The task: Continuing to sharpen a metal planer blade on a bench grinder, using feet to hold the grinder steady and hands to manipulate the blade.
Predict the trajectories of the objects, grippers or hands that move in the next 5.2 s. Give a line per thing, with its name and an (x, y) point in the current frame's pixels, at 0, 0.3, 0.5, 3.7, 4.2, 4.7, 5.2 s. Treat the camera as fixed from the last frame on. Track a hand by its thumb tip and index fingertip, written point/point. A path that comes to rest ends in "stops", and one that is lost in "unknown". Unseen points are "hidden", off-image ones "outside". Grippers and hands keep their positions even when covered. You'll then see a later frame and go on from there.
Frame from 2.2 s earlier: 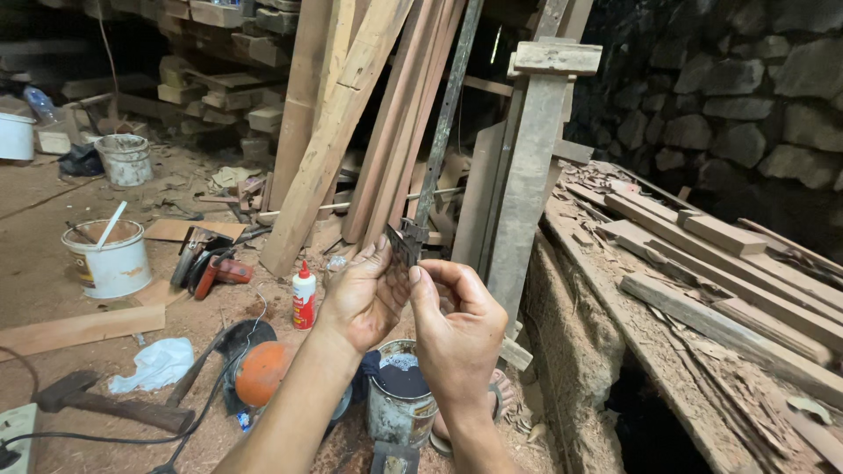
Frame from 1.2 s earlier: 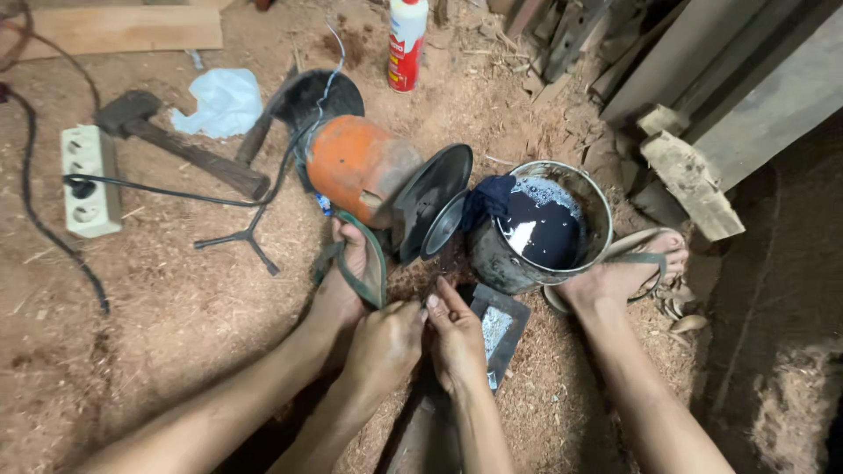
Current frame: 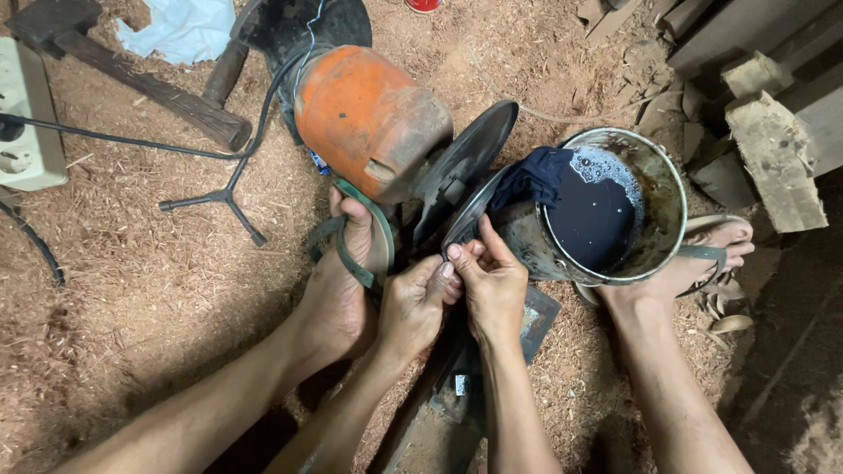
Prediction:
metal planer blade: (452, 254) (449, 255) (447, 257) (413, 401) (446, 324) (451, 267) (455, 244)
left hand: (445, 271)/(460, 275) (446, 275)/(461, 270) (444, 277)/(457, 269) outside/(403, 467) (427, 390)/(430, 350) (443, 302)/(462, 291) (448, 271)/(461, 278)
right hand: (453, 253)/(485, 224) (444, 263)/(482, 226) (443, 265)/(481, 228) (434, 371)/(432, 306) (457, 310)/(456, 282) (451, 277)/(471, 242) (451, 255)/(485, 229)

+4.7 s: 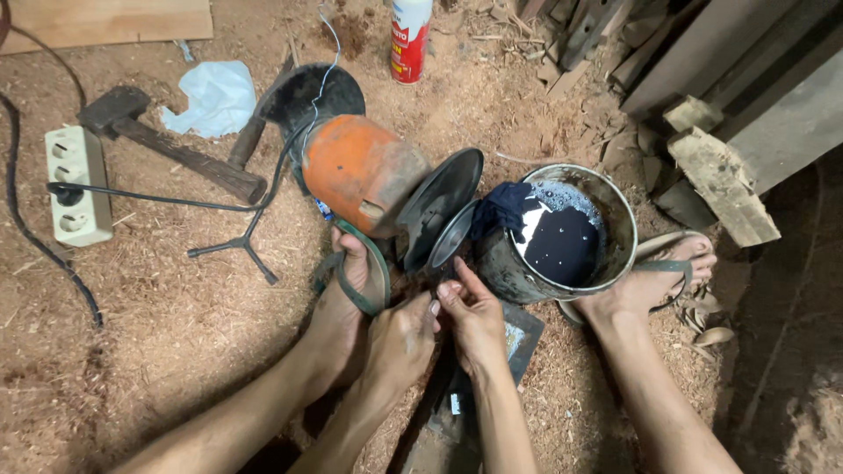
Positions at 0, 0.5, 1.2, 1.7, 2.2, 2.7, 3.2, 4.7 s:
metal planer blade: (440, 286) (444, 266) (438, 272) (435, 279) (426, 314) (434, 353) (437, 304) (441, 275)
left hand: (433, 314)/(450, 305) (438, 290)/(451, 296) (432, 299)/(446, 307) (427, 310)/(440, 312) (403, 353)/(414, 345) (399, 413)/(417, 384) (426, 343)/(439, 327) (436, 300)/(448, 301)
right hand: (442, 295)/(460, 265) (440, 275)/(470, 252) (433, 287)/(466, 254) (425, 295)/(459, 259) (428, 328)/(446, 289) (439, 355)/(445, 309) (440, 320)/(460, 280) (436, 287)/(468, 254)

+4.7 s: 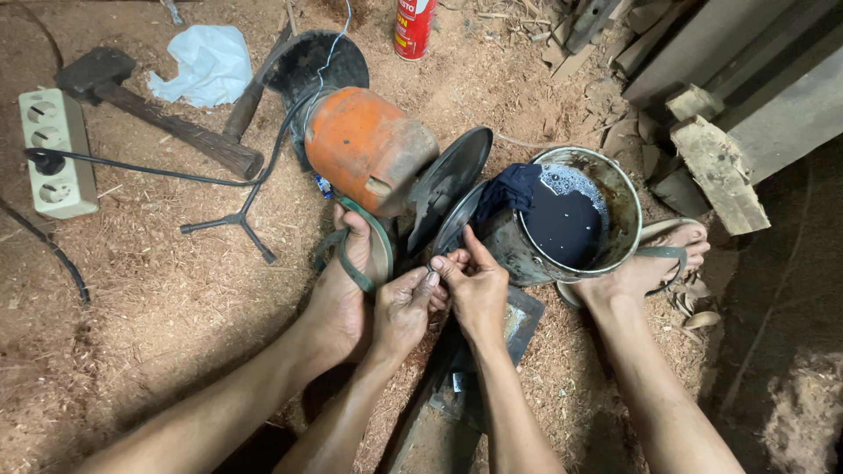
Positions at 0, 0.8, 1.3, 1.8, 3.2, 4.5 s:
metal planer blade: (441, 257) (430, 269) (434, 327) (436, 284) (440, 257) (429, 349)
left hand: (437, 281)/(448, 283) (426, 297)/(437, 300) (403, 375)/(418, 354) (433, 329)/(440, 322) (435, 283)/(449, 287) (401, 415)/(412, 382)
right hand: (436, 268)/(468, 236) (422, 283)/(456, 247) (439, 333)/(445, 289) (438, 299)/(455, 266) (435, 268)/(467, 240) (437, 351)/(438, 302)

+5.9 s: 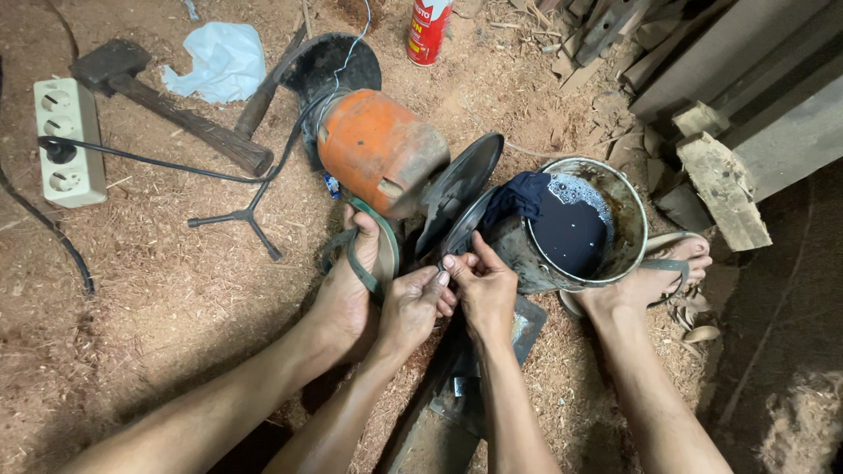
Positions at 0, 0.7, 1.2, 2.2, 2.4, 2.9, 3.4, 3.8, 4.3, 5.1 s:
metal planer blade: (452, 258) (443, 265) (432, 294) (439, 308) (451, 276) (450, 257) (450, 256) (445, 260) (429, 276) (444, 366)
left hand: (445, 283)/(456, 294) (439, 292)/(452, 301) (415, 335)/(426, 331) (428, 350)/(441, 329) (449, 304)/(455, 316) (448, 275)/(460, 289) (448, 275)/(459, 285) (436, 286)/(448, 297) (415, 305)/(427, 307) (328, 246)/(345, 227)
right hand: (449, 265)/(478, 241) (436, 278)/(469, 247) (434, 310)/(457, 269) (440, 319)/(454, 284) (454, 284)/(469, 266) (452, 259)/(470, 252) (449, 260)/(468, 254) (437, 269)/(462, 257) (417, 289)/(449, 267) (452, 393)/(461, 317)

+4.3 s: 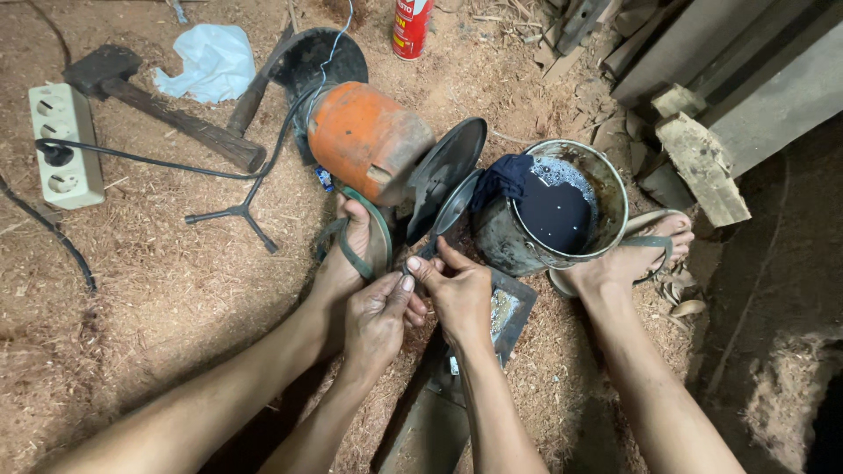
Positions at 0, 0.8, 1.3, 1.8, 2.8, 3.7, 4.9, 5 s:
metal planer blade: (421, 258) (436, 333) (529, 470) hidden hidden hidden (573, 194) (552, 246)
left hand: (409, 287)/(421, 289) (321, 222)/(337, 209) outside unknown
right hand: (410, 270)/(440, 249) (443, 353)/(450, 286) outside/(498, 301) unknown

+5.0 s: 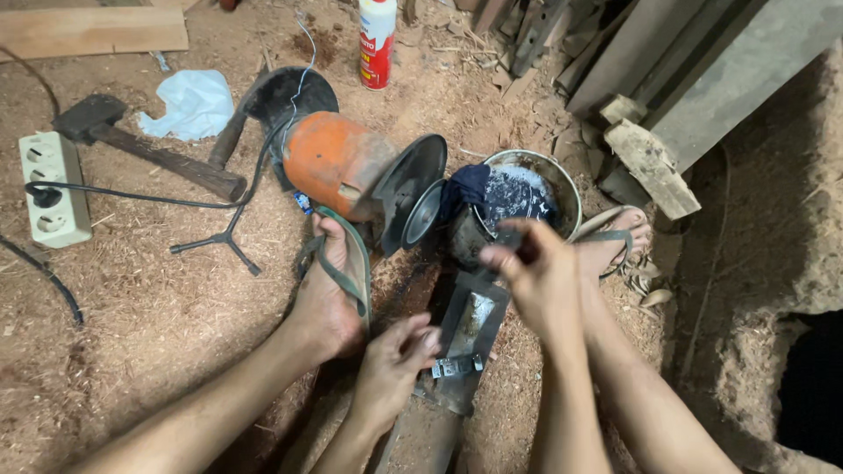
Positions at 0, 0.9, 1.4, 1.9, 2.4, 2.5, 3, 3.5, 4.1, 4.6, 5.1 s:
metal planer blade: (502, 250) (455, 342) (450, 340) (440, 330) (430, 322) (431, 314) (426, 292) (418, 260) (422, 255) (418, 256) (411, 260)
left hand: (437, 349)/(436, 328) (444, 377)/(445, 361) (446, 386)/(438, 359) (436, 372)/(432, 349) (424, 359)/(421, 338) (424, 359)/(421, 333) (412, 327)/(411, 295) (413, 278)/(420, 275) (417, 272)/(424, 273) (410, 279)/(419, 279) (399, 287)/(410, 290)
right hand: (485, 257)/(498, 242) (478, 337)/(469, 318) (472, 333)/(468, 316) (459, 323)/(459, 309) (448, 316)/(451, 301) (442, 315)/(446, 294) (430, 305)/(434, 278) (419, 270)/(435, 261) (419, 259)/(440, 251) (409, 259)/(433, 248) (397, 268)/(423, 252)

